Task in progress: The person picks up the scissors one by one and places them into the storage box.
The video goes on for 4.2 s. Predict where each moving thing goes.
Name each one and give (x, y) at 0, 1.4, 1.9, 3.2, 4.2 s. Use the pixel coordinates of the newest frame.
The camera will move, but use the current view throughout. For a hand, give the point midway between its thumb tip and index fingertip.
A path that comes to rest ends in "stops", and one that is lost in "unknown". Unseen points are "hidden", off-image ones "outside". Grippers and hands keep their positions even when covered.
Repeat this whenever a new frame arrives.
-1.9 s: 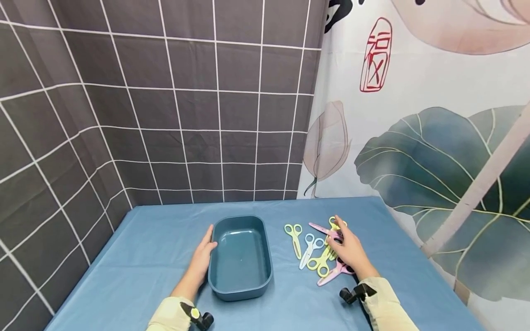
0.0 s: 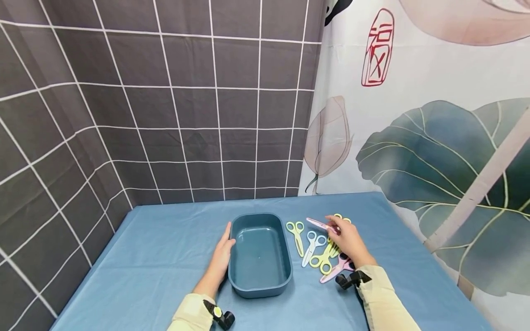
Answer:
pink scissors: (325, 227) (260, 224) (256, 228) (256, 243) (261, 238)
right hand: (330, 224) (263, 220) (258, 225) (260, 240) (265, 223)

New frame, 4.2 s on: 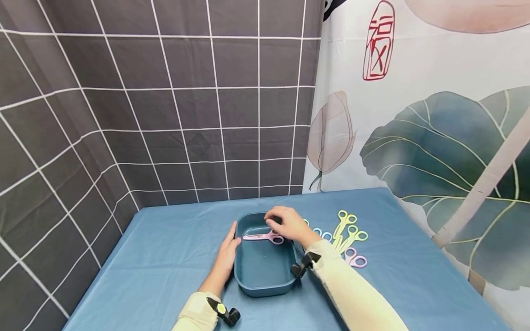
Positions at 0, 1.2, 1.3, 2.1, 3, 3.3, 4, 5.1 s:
light green scissors: (306, 222) (306, 222) (306, 222) (306, 222) (301, 229) (301, 227) (301, 226) (296, 217)
right hand: (269, 221) (355, 214) (357, 213) (324, 213) (304, 227) (307, 225) (308, 223) (299, 220)

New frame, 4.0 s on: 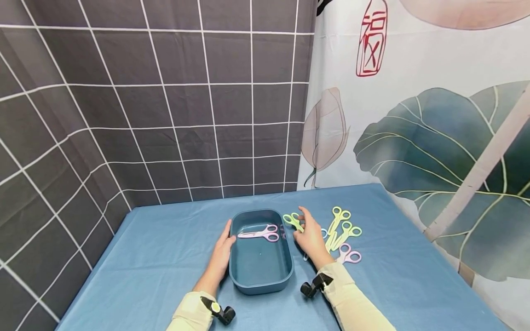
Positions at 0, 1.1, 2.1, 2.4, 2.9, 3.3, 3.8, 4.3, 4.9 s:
light green scissors: (296, 223) (291, 214) (254, 219) (249, 227) (248, 239) (249, 242) stops
right hand: (302, 220) (294, 217) (258, 224) (253, 231) (253, 242) (254, 245) stops

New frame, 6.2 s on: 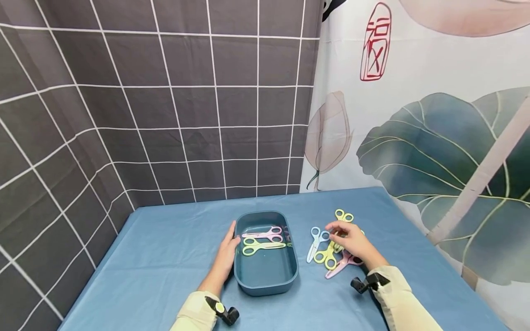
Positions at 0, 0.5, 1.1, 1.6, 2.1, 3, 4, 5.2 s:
pink scissors: (344, 263) (344, 263) (343, 267) (339, 270) (333, 272) (284, 244) (262, 253) (261, 255)
right hand: (333, 235) (341, 254) (344, 268) (343, 271) (338, 274) (291, 248) (267, 255) (266, 258)

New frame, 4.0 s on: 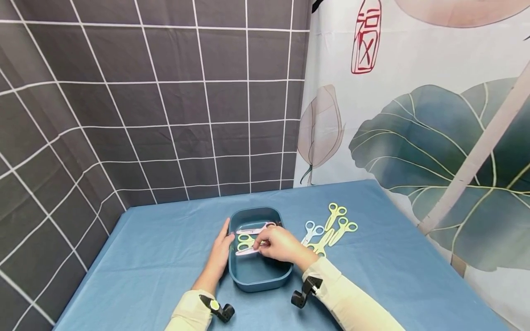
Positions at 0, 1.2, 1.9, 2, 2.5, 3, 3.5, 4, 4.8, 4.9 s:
light green scissors: (342, 231) (342, 231) (342, 231) (342, 231) (343, 230) (344, 232) (344, 228) (337, 222) (316, 216) (310, 216)
right hand: (261, 251) (260, 255) (329, 217) (335, 216) (351, 221) (349, 222) (350, 219) (341, 214) (315, 212) (308, 212)

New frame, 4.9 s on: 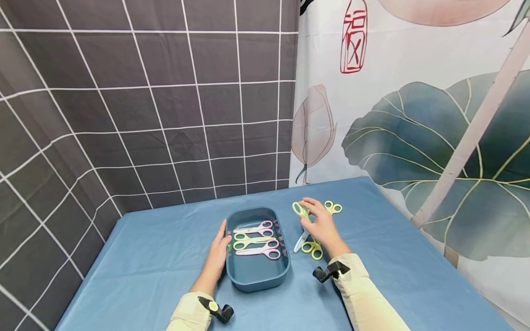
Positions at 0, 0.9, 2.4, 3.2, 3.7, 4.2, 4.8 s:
light green scissors: (304, 213) (249, 238) (247, 267) (256, 264) stops
right hand: (303, 210) (248, 238) (246, 270) (311, 213) (339, 209) (332, 212) (332, 216)

